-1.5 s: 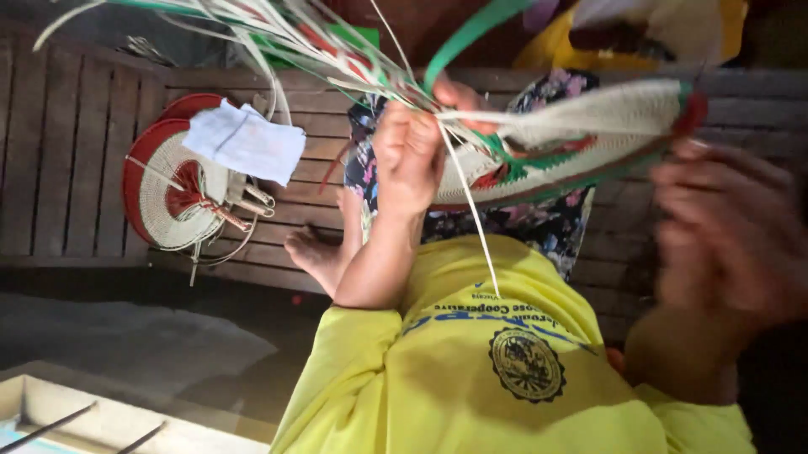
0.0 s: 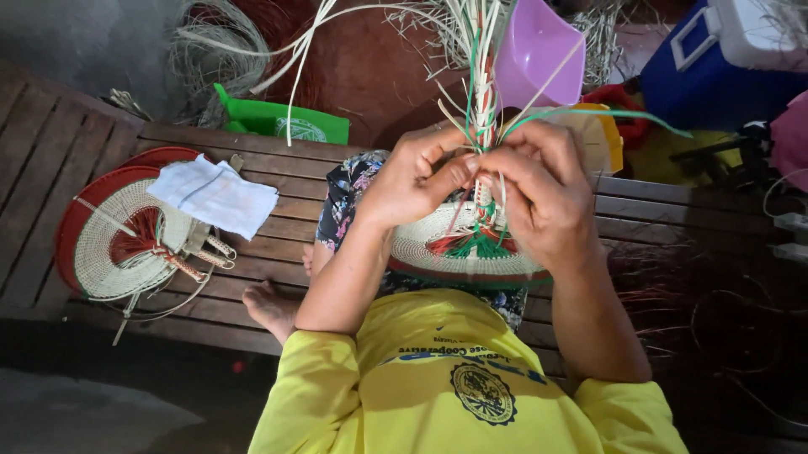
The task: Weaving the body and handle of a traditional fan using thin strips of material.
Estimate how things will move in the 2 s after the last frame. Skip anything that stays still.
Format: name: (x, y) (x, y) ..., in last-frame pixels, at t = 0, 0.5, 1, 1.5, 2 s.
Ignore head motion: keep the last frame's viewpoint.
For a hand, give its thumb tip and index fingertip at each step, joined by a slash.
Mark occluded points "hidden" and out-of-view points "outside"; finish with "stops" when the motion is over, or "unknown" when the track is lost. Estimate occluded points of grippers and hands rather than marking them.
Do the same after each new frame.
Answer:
unfinished woven fan with green trim and loose strips: (477, 227) (485, 222) (493, 217) (485, 213) (486, 211)
left hand: (479, 163)/(492, 153) (493, 169)/(505, 144) (504, 162)/(507, 168) (497, 154)/(503, 159) (484, 150)/(506, 145)
right hand: (492, 166)/(485, 155) (508, 169)/(483, 161) (515, 163)/(521, 142) (497, 189)/(489, 189) (535, 181)/(568, 120)

